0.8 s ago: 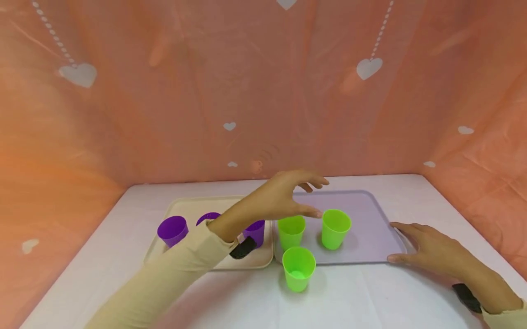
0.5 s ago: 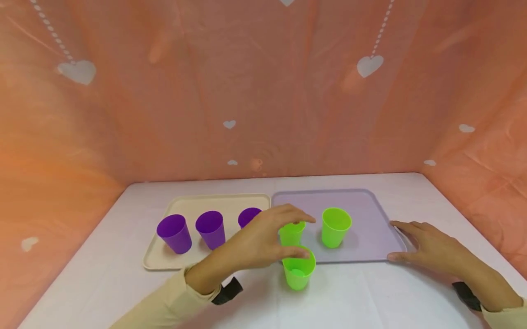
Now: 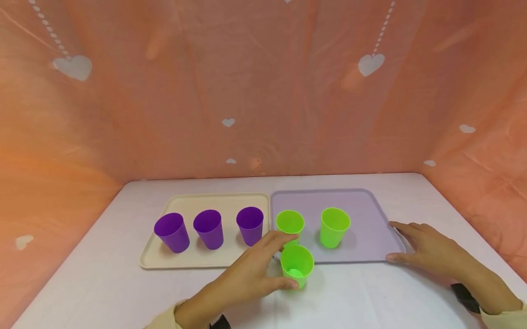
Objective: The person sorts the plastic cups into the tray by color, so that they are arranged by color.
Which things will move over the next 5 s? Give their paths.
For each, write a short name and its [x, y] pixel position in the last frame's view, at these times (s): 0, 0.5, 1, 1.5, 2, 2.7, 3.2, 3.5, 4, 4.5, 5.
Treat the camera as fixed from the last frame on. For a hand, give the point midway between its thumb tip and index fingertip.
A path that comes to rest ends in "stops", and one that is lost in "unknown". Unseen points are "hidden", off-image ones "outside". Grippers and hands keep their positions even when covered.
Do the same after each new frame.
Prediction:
green plastic cup: [297, 265] [297, 266] [297, 267] [297, 268] [297, 267] [299, 271] [302, 247] [287, 225] [298, 216] [337, 211] [372, 211]
left hand: [296, 260] [298, 263] [298, 263] [298, 264] [299, 266] [300, 269] [302, 245] [288, 222] [298, 212] [338, 204] [374, 205]

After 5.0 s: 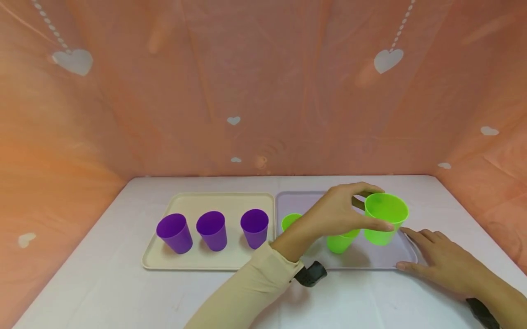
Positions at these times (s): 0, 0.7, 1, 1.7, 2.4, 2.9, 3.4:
green plastic cup: [384, 218] [381, 235] [382, 234] stops
left hand: [386, 211] [382, 232] [381, 230] [329, 221] [233, 220] [208, 222] [176, 203]

